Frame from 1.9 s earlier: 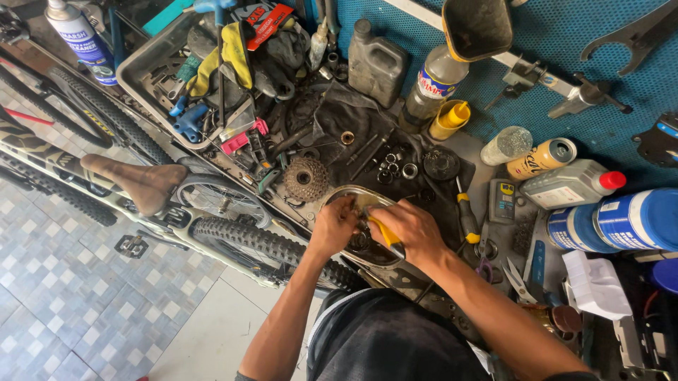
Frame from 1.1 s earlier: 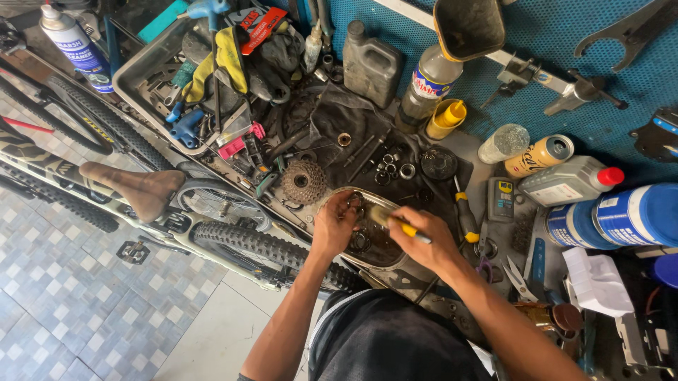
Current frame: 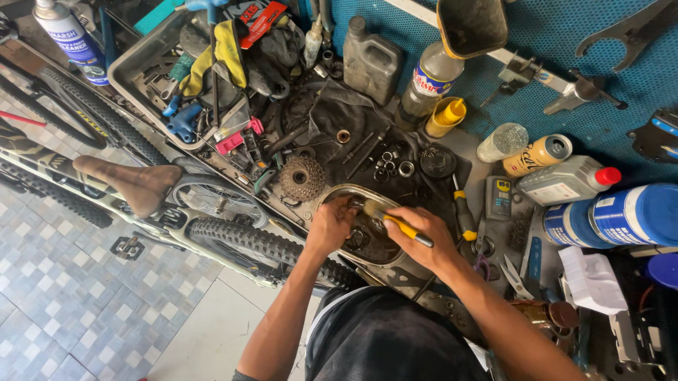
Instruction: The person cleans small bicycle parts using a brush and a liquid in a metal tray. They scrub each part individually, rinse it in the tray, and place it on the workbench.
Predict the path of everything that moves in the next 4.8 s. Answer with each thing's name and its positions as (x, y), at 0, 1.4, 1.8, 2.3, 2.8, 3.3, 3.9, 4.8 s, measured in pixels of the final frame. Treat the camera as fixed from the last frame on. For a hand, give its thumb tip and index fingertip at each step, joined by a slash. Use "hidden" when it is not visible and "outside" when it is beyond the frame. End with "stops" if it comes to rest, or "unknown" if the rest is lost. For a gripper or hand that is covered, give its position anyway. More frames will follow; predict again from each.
yellow-handled paintbrush: (396, 222) (382, 222) (396, 228) (385, 217) (400, 220) (389, 224) (386, 221) (401, 220)
small metal bearing ring: (356, 203) (347, 209) (346, 206) (355, 209) (338, 190) (341, 190) (352, 189) (338, 186)
left hand: (352, 213)/(349, 200) (348, 210)/(347, 200) (340, 205)/(345, 201) (351, 206)/(350, 197) (327, 195)/(333, 194) (329, 191)/(336, 189) (340, 193)/(347, 193) (328, 192)/(336, 191)
right hand: (386, 228)/(386, 212) (371, 224)/(371, 209) (386, 234)/(385, 218) (372, 215)/(374, 202) (387, 216)/(384, 211) (382, 220)/(375, 214) (374, 215)/(372, 207) (392, 218)/(393, 213)

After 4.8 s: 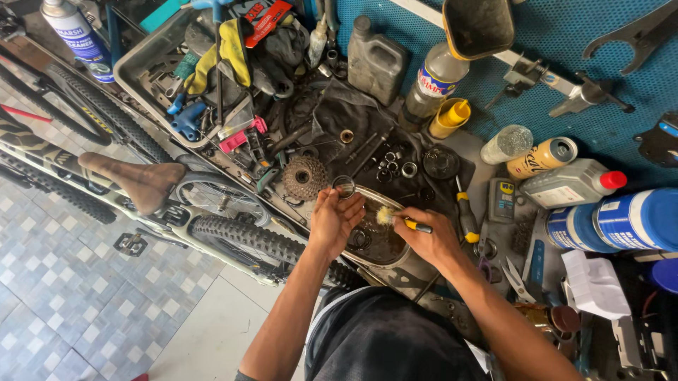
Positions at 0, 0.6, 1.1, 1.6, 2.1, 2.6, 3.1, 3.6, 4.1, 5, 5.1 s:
yellow-handled paintbrush: (405, 221) (392, 221) (409, 220) (413, 249) (394, 222) (410, 210) (409, 255) (411, 270) stops
small metal bearing ring: (343, 186) (349, 192) (350, 192) (355, 211) (357, 210) (359, 209) (375, 205) hidden hidden hidden hidden
left hand: (332, 192)/(341, 192) (341, 192)/(346, 192) (349, 197)/(350, 198) (359, 212)/(356, 201) (358, 219)/(360, 200) (353, 218)/(354, 205) (374, 223)/(370, 213) (410, 203)/(413, 198) (420, 194)/(420, 190) (364, 220)/(365, 216) (362, 224)/(366, 219)
right hand: (397, 219)/(397, 215) (382, 213)/(380, 217) (397, 218)/(399, 212) (403, 252)/(413, 235) (386, 217)/(382, 213) (399, 203)/(395, 206) (399, 254)/(399, 246) (400, 271)/(401, 258) stops

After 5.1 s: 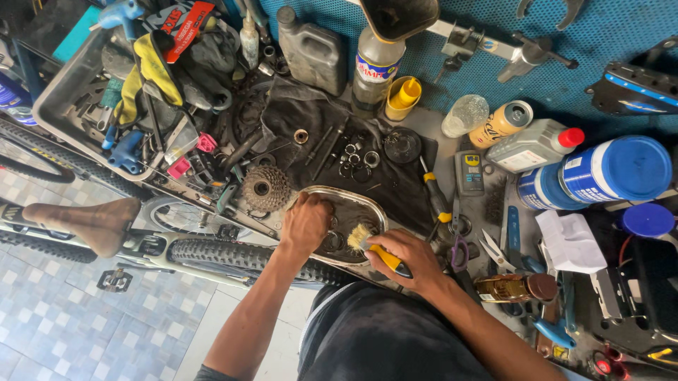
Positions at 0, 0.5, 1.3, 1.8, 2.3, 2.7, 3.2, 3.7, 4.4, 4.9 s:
yellow-handled paintbrush: (380, 252) (383, 257) (386, 257) (388, 256) (389, 256) (390, 255) (394, 249) (424, 219) (400, 241) (360, 239)
black and yellow screwdriver: (435, 190) (435, 190) (435, 190) (435, 190) (435, 190) (435, 190) (435, 190) (433, 183) (453, 187) (453, 187)
left hand: (327, 217)/(330, 210) (390, 185)/(390, 179) (390, 176)/(390, 171) (399, 171)/(398, 161) (406, 150)/(425, 130) (399, 154)/(423, 133) (403, 138)/(416, 131) (403, 141)/(411, 138) (383, 178)/(396, 163) (384, 168)/(395, 154)
right hand: (369, 255)/(368, 243) (372, 261)/(372, 246) (375, 261)/(375, 245) (377, 260)/(377, 245) (378, 258)/(379, 244) (379, 259)/(380, 245) (384, 256)/(382, 240) (412, 224)/(412, 207) (387, 249)/(388, 230) (388, 219)/(375, 192)

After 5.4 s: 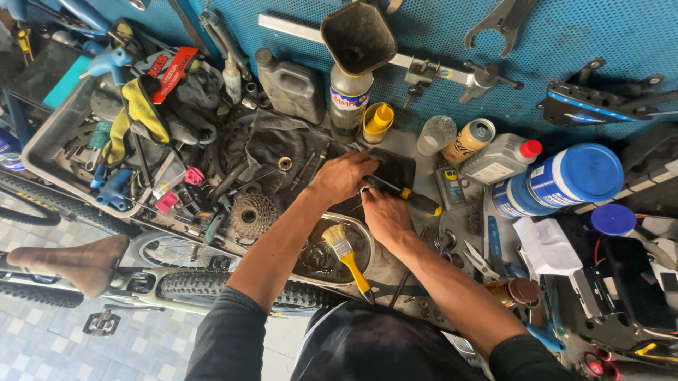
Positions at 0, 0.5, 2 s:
black and yellow screwdriver: (410, 196) (410, 196) (424, 189)
left hand: (365, 186)/(375, 167) (369, 181)/(377, 161) (368, 180)/(356, 167)
right hand: (370, 203)/(368, 194) (370, 204)/(362, 184) (416, 184)/(427, 176)

